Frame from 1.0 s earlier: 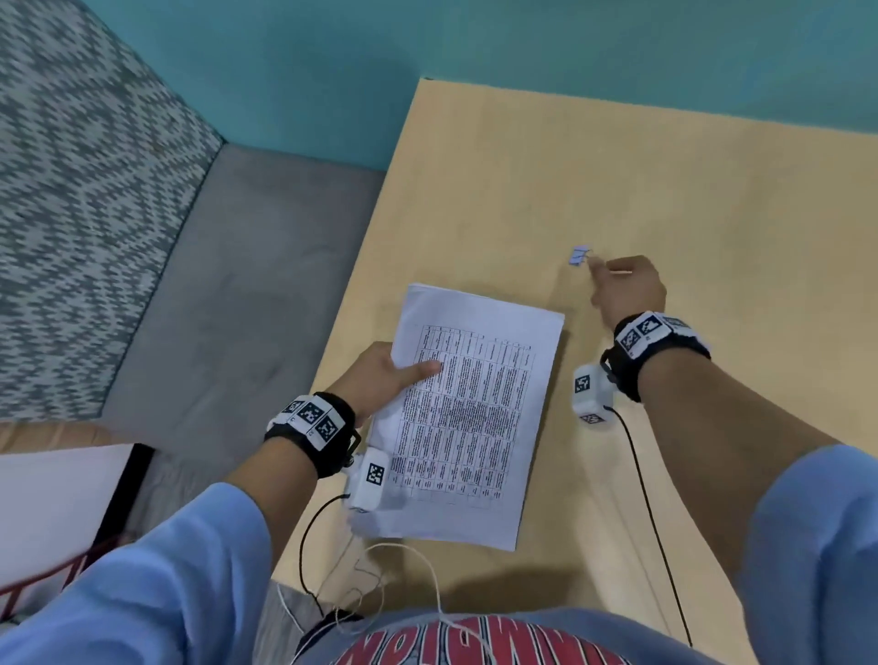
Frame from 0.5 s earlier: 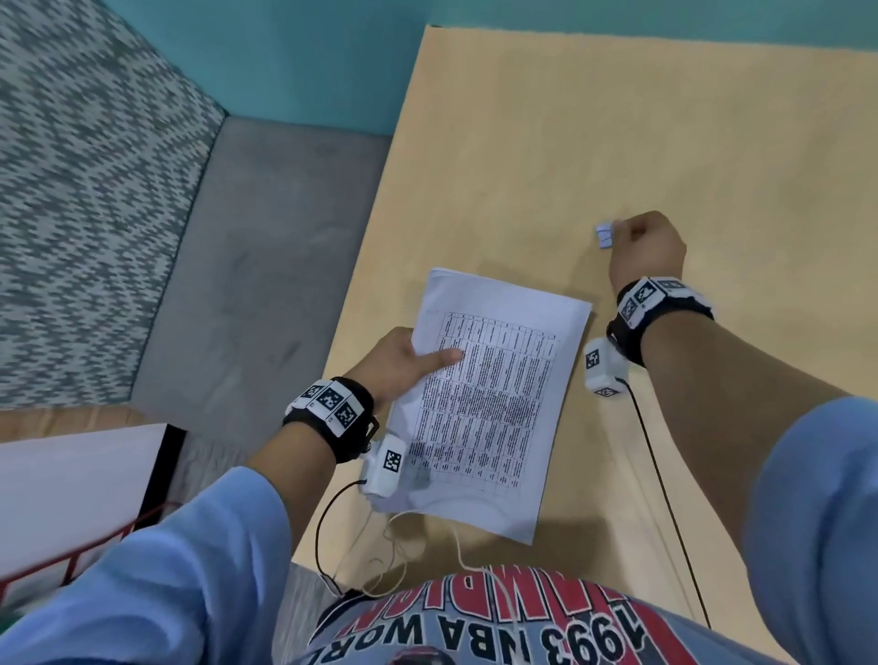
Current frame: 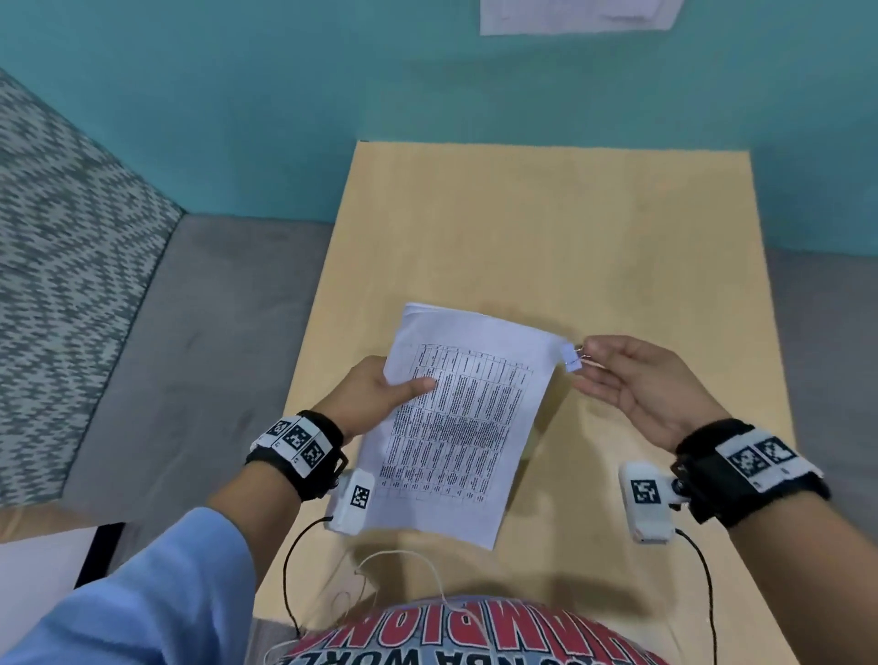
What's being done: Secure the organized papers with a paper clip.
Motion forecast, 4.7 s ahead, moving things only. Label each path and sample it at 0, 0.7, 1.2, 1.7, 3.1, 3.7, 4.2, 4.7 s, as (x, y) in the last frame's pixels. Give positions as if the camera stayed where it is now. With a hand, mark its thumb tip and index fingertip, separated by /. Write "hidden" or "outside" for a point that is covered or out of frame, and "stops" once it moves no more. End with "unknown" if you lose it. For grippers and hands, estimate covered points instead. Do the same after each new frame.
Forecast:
stack of printed white papers: (460, 425) (527, 534) (542, 566) (546, 568) (548, 536) (540, 508) (566, 527) (535, 566)
small light blue binder clip: (572, 358) (619, 474) (618, 518) (613, 515) (739, 486) (708, 518) (678, 525) (593, 547)
left hand: (433, 383)/(435, 390) (523, 484)/(497, 469) (528, 508)/(513, 480) (519, 505)/(523, 484) (523, 476)/(448, 516) (458, 443)/(514, 456) (508, 494)/(481, 466) (597, 503)/(583, 507)
right hand: (591, 345)/(586, 347) (610, 500)/(633, 446) (606, 546)/(635, 486) (604, 543)/(630, 487) (756, 504)/(767, 488) (719, 522)/(727, 502) (680, 535)/(695, 534) (630, 555)/(611, 536)

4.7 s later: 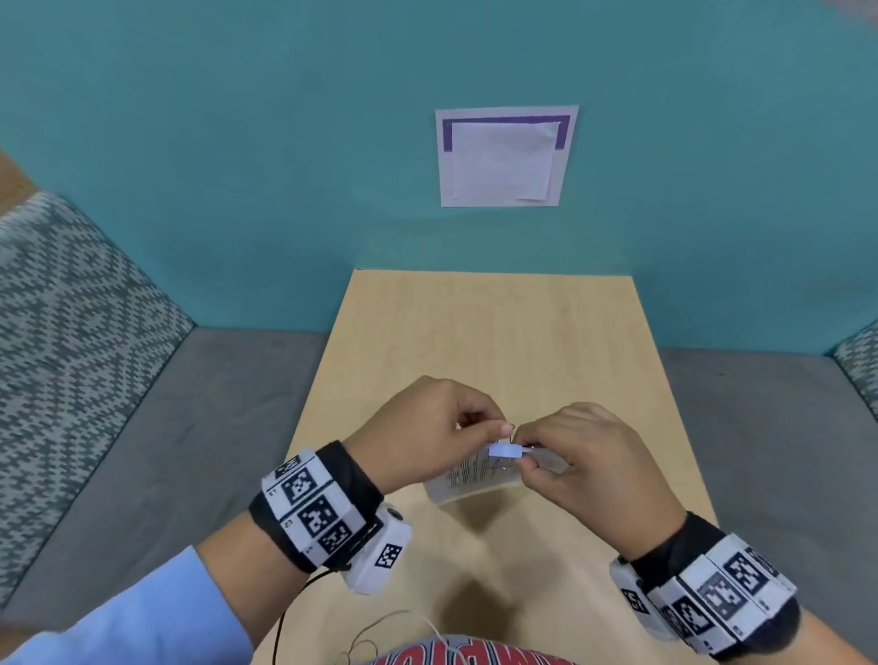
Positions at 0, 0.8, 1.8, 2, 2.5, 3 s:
stack of printed white papers: (477, 476) (503, 510) (484, 442) (494, 435) (483, 465) (477, 477)
small light blue binder clip: (506, 450) (509, 448) (480, 321) (501, 318) (484, 379) (476, 395)
left hand: (507, 424)/(502, 436) (508, 452)/(498, 457) (415, 337)/(422, 333) (446, 423)/(445, 412) (434, 457)/(428, 446) (440, 498)/(426, 483)
right hand: (530, 461)/(520, 453) (503, 459)/(512, 458) (544, 435)/(530, 419) (547, 417)/(538, 403) (535, 484)/(535, 475) (517, 495)/(533, 483)

